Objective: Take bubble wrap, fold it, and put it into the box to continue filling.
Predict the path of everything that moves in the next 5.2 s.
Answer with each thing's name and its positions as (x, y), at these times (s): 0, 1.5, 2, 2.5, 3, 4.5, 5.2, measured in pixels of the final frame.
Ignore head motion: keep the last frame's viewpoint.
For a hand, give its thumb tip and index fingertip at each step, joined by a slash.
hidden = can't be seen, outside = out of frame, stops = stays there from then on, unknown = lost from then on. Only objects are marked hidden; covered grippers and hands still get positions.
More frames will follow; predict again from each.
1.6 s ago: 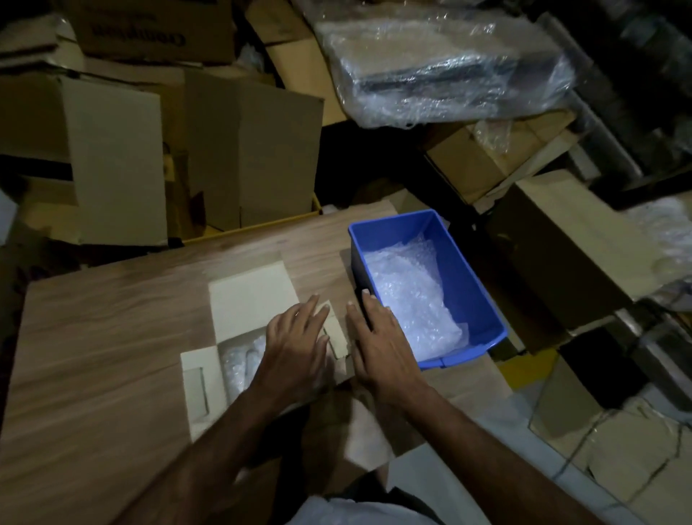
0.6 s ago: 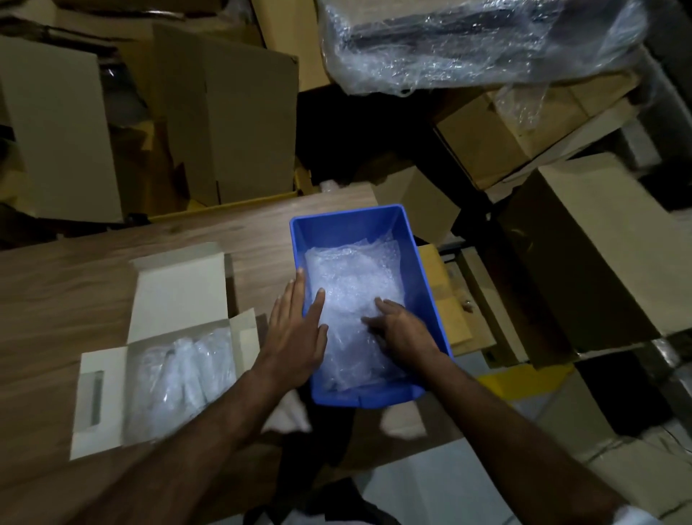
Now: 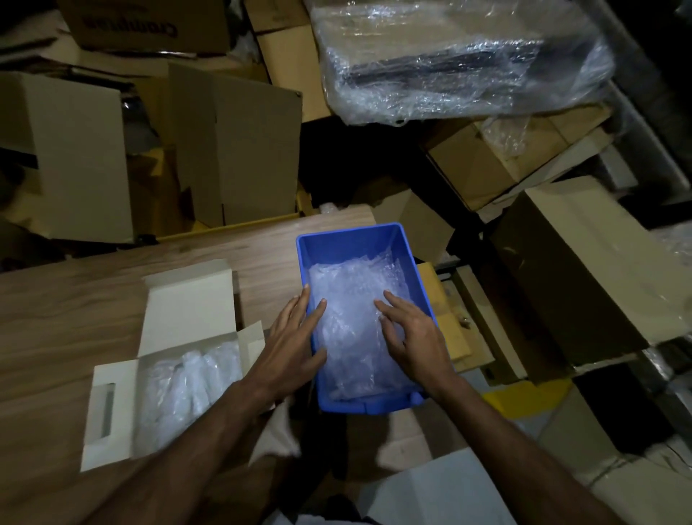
clear bubble wrap sheet: (357, 323) (350, 324) (324, 315) (160, 353) (130, 411) (126, 407) (108, 402)
left hand: (327, 348)/(322, 297) (321, 338)/(314, 284) (282, 296)/(300, 284) (100, 351)/(110, 337) (60, 370)/(88, 381) (64, 408)/(71, 399) (91, 396)/(98, 364)
right hand: (382, 319)/(377, 302) (386, 320)/(378, 292) (334, 336)/(350, 279) (192, 330)/(188, 314) (147, 365)/(184, 341) (189, 357)/(206, 362) (109, 383)/(143, 361)

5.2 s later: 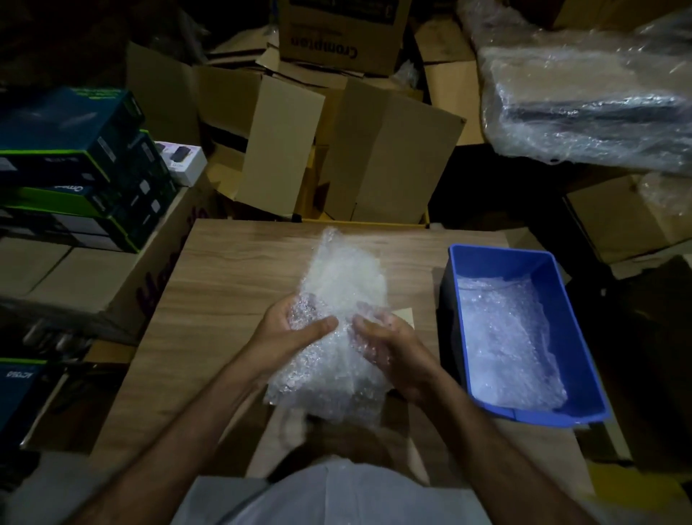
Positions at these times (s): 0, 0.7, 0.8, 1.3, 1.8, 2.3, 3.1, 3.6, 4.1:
clear bubble wrap sheet: (337, 330) (343, 336) (342, 340) (341, 362) (328, 364) (323, 344) (310, 350) stops
left hand: (335, 321)/(327, 300) (325, 337)/(326, 326) (323, 327)/(321, 325) (305, 338)/(327, 340) (311, 355)/(319, 349) (308, 335)/(316, 318) (313, 367)/(311, 329) (314, 366)/(309, 341) (329, 370)/(327, 324)
right hand: (355, 315)/(352, 309) (359, 343)/(360, 327) (362, 332)/(370, 328) (366, 347)/(354, 348) (352, 357)/(344, 351) (339, 355)/(340, 346) (321, 368)/(330, 356) (332, 370)/(334, 339) (345, 379)/(344, 330)

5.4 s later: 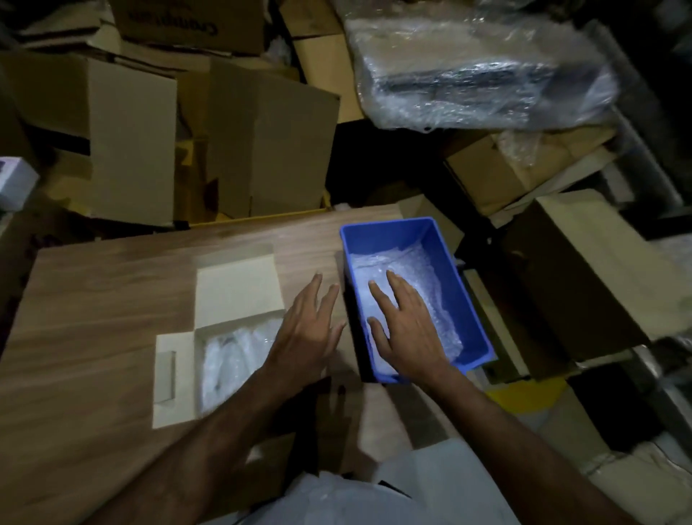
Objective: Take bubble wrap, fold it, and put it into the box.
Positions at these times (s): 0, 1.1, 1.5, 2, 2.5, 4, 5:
clear bubble wrap sheet: (409, 298) (406, 296) (315, 286) (247, 349) (241, 374) (239, 352) (226, 365)
left hand: (340, 320)/(331, 290) (391, 294)/(406, 264) (288, 287)/(290, 279) (185, 307)/(202, 316) (155, 359)/(180, 371) (168, 369)/(160, 343) (168, 386)/(166, 356)
right hand: (372, 317)/(377, 282) (429, 289)/(419, 267) (360, 286)/(346, 271) (270, 290)/(265, 311) (256, 324)/(261, 331) (284, 321)/(288, 304) (272, 344)/(273, 319)

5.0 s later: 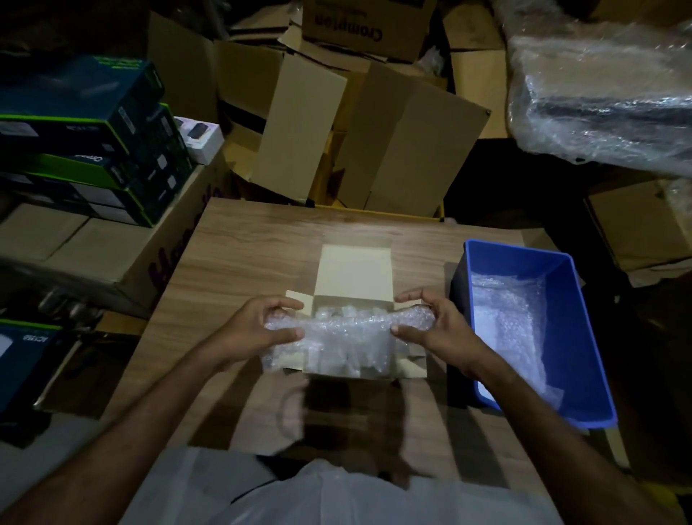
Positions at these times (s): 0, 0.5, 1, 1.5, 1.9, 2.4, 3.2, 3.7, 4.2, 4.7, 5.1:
clear bubble wrap sheet: (348, 333) (344, 317) (350, 304) (355, 308) stops
clear bubble wrap sheet: (510, 330) (510, 330) (510, 330) (510, 330) (510, 330) (510, 330) (510, 330) (510, 330) (498, 337) (513, 332) (529, 318)
left hand: (303, 334)/(305, 309) (302, 310)/(306, 318) (317, 306)/(318, 301) (333, 328)/(331, 326) (344, 338)/(344, 302) (346, 356)/(346, 306) (365, 333)/(360, 300) (499, 338)/(493, 305) (479, 336)/(488, 305) (490, 347)/(503, 296) (529, 316)/(541, 291)
right hand: (393, 329)/(398, 306) (387, 313)/(388, 300) (384, 316)/(378, 312) (382, 334)/(380, 326) (373, 332)/(374, 324) (356, 350)/(369, 302) (395, 338)/(396, 296) (508, 371)/(524, 332) (510, 355)/(497, 356) (537, 346)/(531, 330) (540, 346)/(559, 299)

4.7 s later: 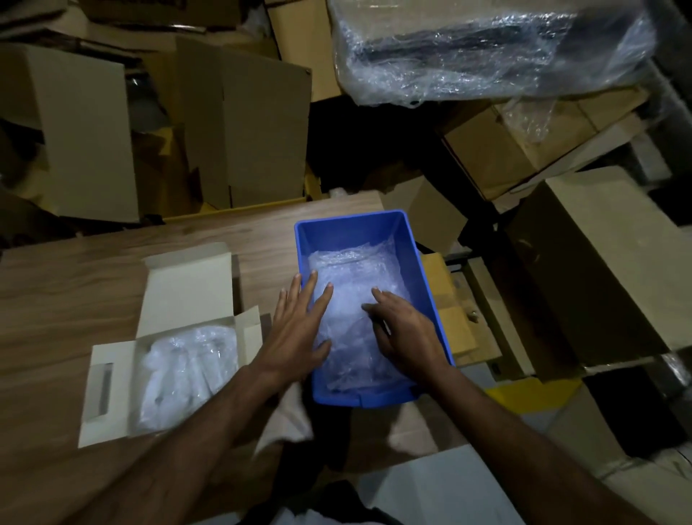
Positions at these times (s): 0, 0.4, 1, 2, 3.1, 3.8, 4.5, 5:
clear bubble wrap sheet: (355, 312) (336, 305) (179, 359) (111, 396) (163, 416) (180, 413) (179, 412) (186, 413)
left hand: (331, 336)/(329, 280) (317, 309)/(327, 275) (129, 326)/(159, 348) (51, 398)/(73, 394) (119, 415)/(135, 406) (143, 424)/(150, 418) (143, 412)/(149, 350) (169, 391)/(175, 332)
right hand: (375, 320)/(366, 306) (352, 330)/(357, 276) (188, 315)/(160, 344) (150, 372)/(168, 379) (199, 394)/(193, 396) (204, 415)/(209, 406) (205, 400)/(195, 339) (205, 412)/(194, 328)

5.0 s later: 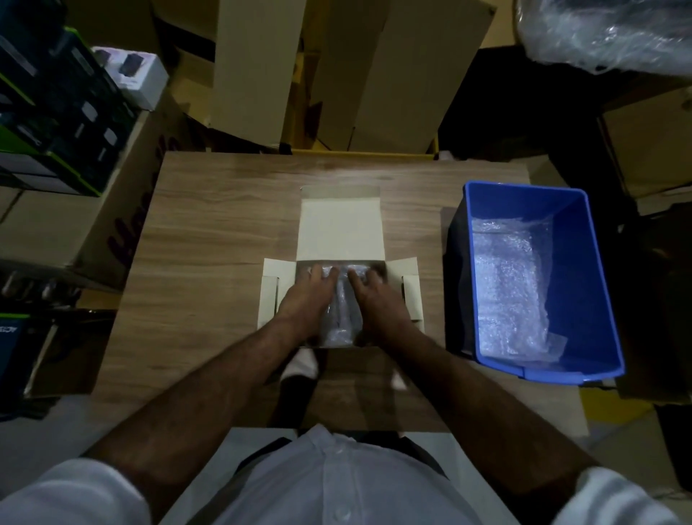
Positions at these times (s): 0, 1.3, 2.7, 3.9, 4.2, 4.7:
clear bubble wrap sheet: (511, 288) (511, 288) (522, 300) (340, 282) (334, 288) (327, 299)
left hand: (321, 315)/(332, 263) (493, 301)/(485, 263) (490, 289)/(481, 230) (282, 244)/(292, 259) (289, 270)/(305, 280) (262, 273)/(260, 261)
right hand: (355, 342)/(353, 264) (507, 349)/(506, 294) (543, 293)/(540, 273) (413, 215)/(361, 246) (353, 295)/(346, 279) (396, 272)/(436, 242)

